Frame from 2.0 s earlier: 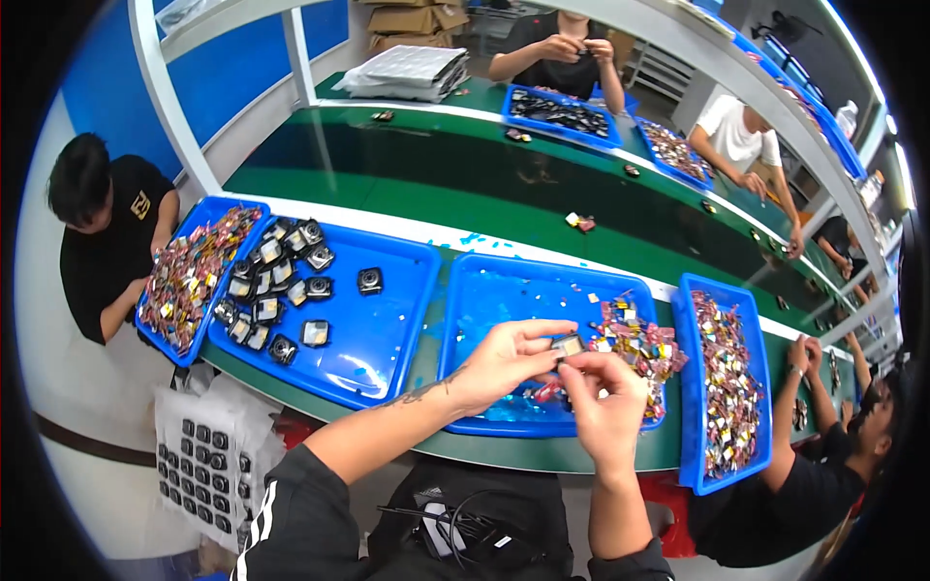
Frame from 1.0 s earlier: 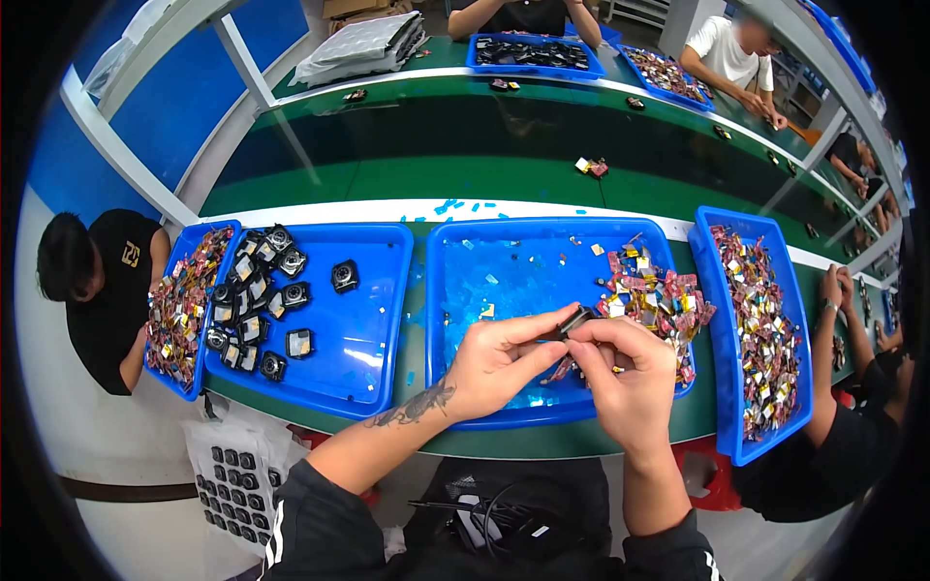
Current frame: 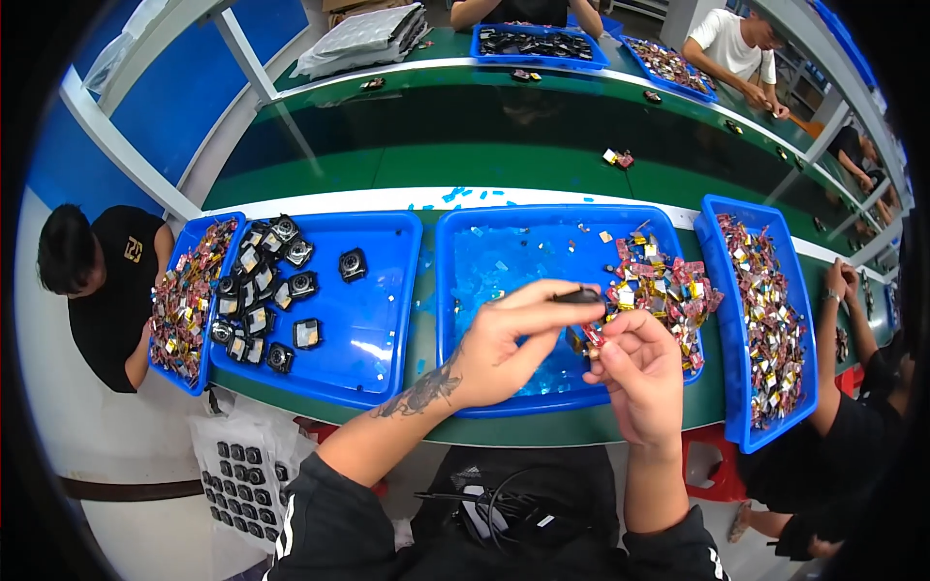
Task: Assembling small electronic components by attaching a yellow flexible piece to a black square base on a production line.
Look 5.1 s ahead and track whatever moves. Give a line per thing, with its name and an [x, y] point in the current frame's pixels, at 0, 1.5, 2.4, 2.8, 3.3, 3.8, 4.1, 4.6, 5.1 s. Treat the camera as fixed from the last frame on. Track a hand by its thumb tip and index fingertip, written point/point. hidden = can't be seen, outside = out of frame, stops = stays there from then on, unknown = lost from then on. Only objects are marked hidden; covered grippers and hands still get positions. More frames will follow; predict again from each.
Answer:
black square base: [577, 298] [582, 324] [582, 316] [546, 200] [597, 165] stops
black square base: [352, 264] [352, 264] [352, 264] [352, 264] [431, 257] [531, 250] [535, 269] [526, 279] [537, 306]
red circuit with yellow flexible piece: [590, 337] [603, 332] [612, 336] [562, 224] [606, 177] stops
red circuit with yellow flexible piece: hidden hidden hidden hidden hidden hidden [607, 305] [570, 334] [543, 377]
left hand: [560, 325]/[588, 295] [579, 354]/[595, 327] [574, 342]/[587, 285] [441, 277]/[431, 220] [356, 244]/[351, 244] [509, 226]/[534, 230] [535, 258]/[529, 247] [535, 292]/[532, 248] [556, 366]/[551, 343]
right hand: [601, 345]/[604, 330] [601, 341]/[616, 313] [592, 332]/[617, 300] [559, 202]/[565, 168] [588, 154]/[597, 142] [620, 264]/[626, 253] [617, 299]/[619, 287] [571, 323]/[576, 310] [562, 342]/[560, 336]

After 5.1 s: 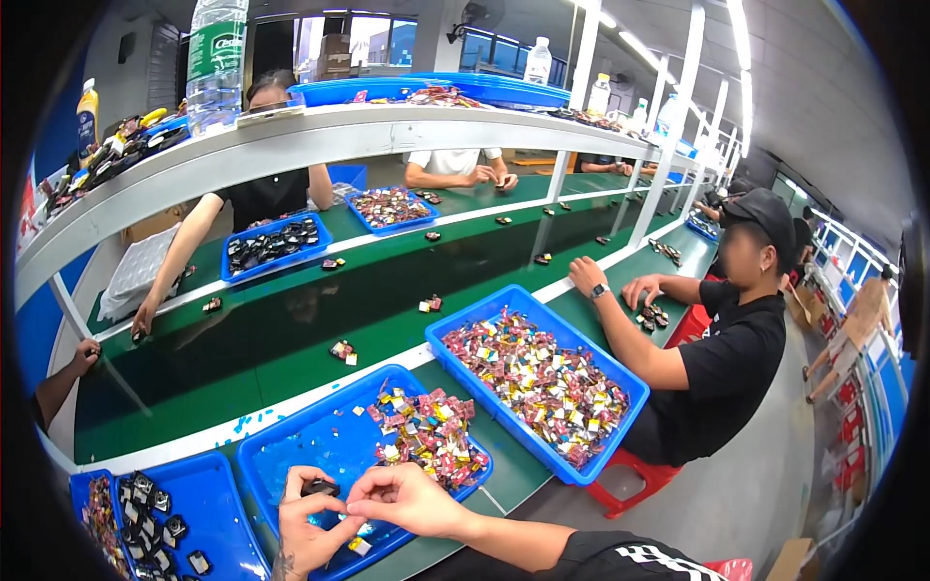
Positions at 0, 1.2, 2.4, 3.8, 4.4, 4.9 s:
black square base: [320, 491] [308, 470] [348, 465] [344, 476] [366, 485] [362, 482]
red circuit with yellow flexible piece: [357, 535] [356, 472] [363, 496] [370, 492] [379, 503] [383, 503]
left hand: [363, 523]/[349, 510] [320, 473]/[311, 445] [349, 487]/[346, 459] [354, 498]/[355, 478] [370, 497]/[377, 487] [366, 500]/[362, 471]
right hand: [353, 507]/[351, 502] [364, 471]/[355, 462] [354, 477]/[353, 472] [378, 489]/[373, 477] [380, 490]/[378, 469] [377, 489]/[383, 459]

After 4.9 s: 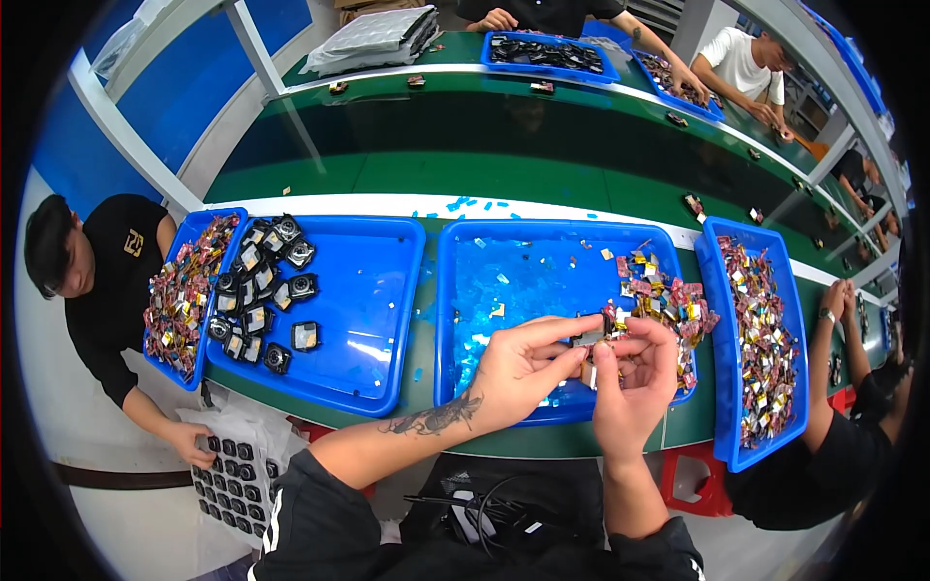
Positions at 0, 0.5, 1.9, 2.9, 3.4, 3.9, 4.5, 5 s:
black square base: [305, 336] [305, 336] [305, 336] [305, 330] [556, 322] [548, 318] [527, 309] [538, 327]
red circuit with yellow flexible piece: [594, 367] [578, 353] hidden hidden hidden hidden hidden hidden
red circuit with yellow flexible piece: hidden hidden hidden [584, 268] [595, 361] [588, 330] [571, 357] [582, 359]
left hand: [579, 355]/[596, 321] [568, 345]/[562, 292] [589, 419]/[609, 406] [316, 338]/[306, 318] [581, 347]/[593, 352] [575, 346]/[580, 340] [557, 330]/[563, 331] [571, 361]/[572, 344]
right hand: [597, 349]/[627, 320] [586, 341]/[604, 298] outside [591, 274]/[597, 265] [593, 379]/[615, 354] [584, 359]/[593, 332] [577, 371]/[583, 359] [586, 338]/[587, 336]

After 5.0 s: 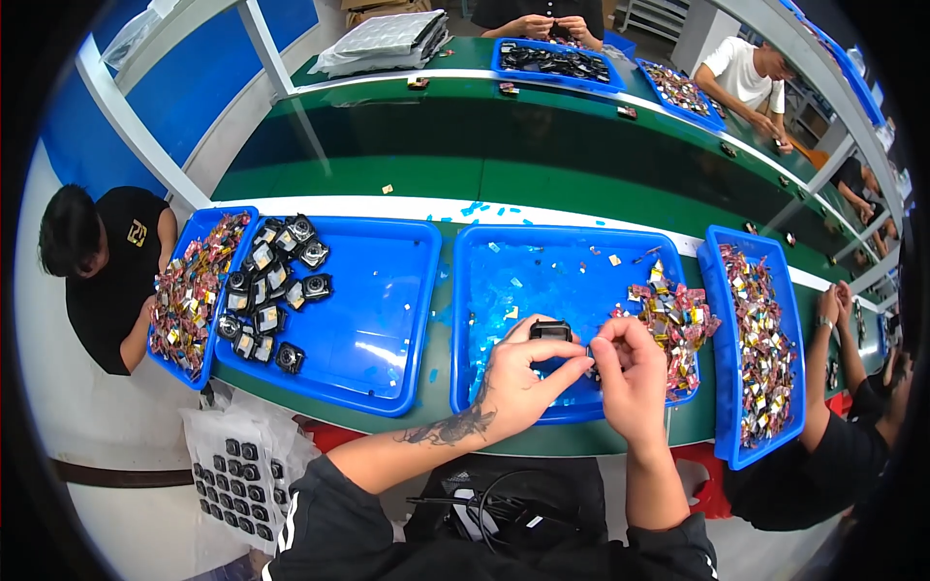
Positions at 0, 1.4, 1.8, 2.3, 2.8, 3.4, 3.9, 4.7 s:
black square base: [551, 333] [555, 328] [554, 331] [582, 371] [571, 329] [573, 321] [579, 328] [572, 330]
red circuit with yellow flexible piece: [591, 363] [592, 359] [586, 364] [609, 364] [581, 370] [572, 363] [576, 369] [581, 362]
left hand: [581, 365]/[582, 348] [564, 348]/[577, 320] [553, 338]/[563, 305] [565, 379]/[585, 354] [562, 339]/[574, 307] [563, 346]/[561, 283] [563, 355]/[576, 313] [559, 364]/[585, 343]
right hand: [595, 343]/[596, 341] [616, 352]/[621, 344] [591, 365]/[587, 357] [616, 373]/[612, 368] [587, 366]/[592, 357] [577, 343]/[583, 335] [577, 346]/[583, 341] [596, 363]/[600, 346]

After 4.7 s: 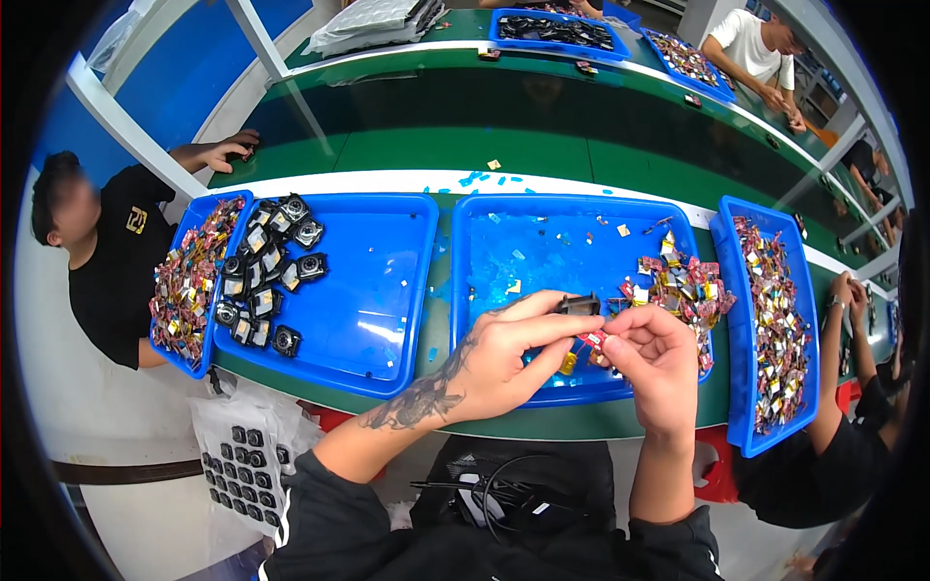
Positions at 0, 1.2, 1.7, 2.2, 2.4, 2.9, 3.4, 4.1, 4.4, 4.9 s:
black square base: [578, 305] [578, 318] [590, 320] [426, 298] [536, 148] [633, 143] stops
black square base: [286, 341] [286, 341] [286, 341] [286, 341] [281, 329] [270, 299] [545, 244] [572, 291] [556, 292] [559, 288]
red circuit with yellow flexible piece: [589, 341] [580, 330] [567, 322] [431, 299] [529, 143] [641, 152] stops
left hand: [566, 342]/[594, 320] [571, 348]/[577, 336] [573, 339]/[585, 286] [556, 323]/[529, 245] [369, 311]/[356, 291] [286, 324]/[282, 308] [550, 237]/[551, 229] [588, 332]/[590, 318] [577, 322]/[580, 309] [583, 314]/[588, 312]
right hand: [605, 342]/[611, 323] [610, 344]/[616, 323] [584, 341]/[611, 306] [580, 289]/[595, 249] [604, 166]/[613, 147] [652, 114]/[654, 116] [662, 223]/[660, 220] [600, 314]/[607, 304] [600, 315]/[607, 310] [610, 309]/[599, 282]

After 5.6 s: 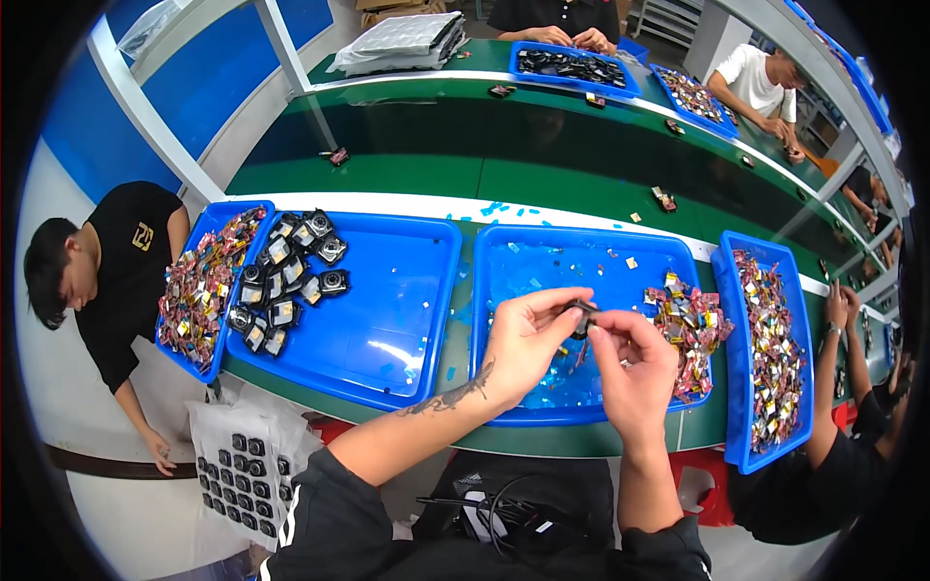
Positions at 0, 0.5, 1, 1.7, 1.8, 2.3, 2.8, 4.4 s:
black square base: [581, 315] [593, 313] [601, 314] [602, 327] [601, 323] [597, 315] [603, 343] [600, 330]
red circuit with yellow flexible piece: [581, 353] [591, 349] [594, 351] [590, 365] [589, 362] [595, 353] [612, 371] [595, 367]
left hand: [577, 314]/[588, 294] [580, 321]/[589, 295] [585, 331]/[596, 306] [583, 337]/[594, 315] [581, 332]/[593, 312] [580, 331]/[589, 283] [588, 367]/[610, 355] [586, 355]/[605, 318]
right hand: [595, 331]/[598, 322] [602, 328]/[605, 323] [599, 330]/[603, 322] [601, 335]/[627, 343] [600, 330]/[630, 336] [605, 362]/[608, 345] [623, 369]/[624, 361] [603, 348]/[628, 326]

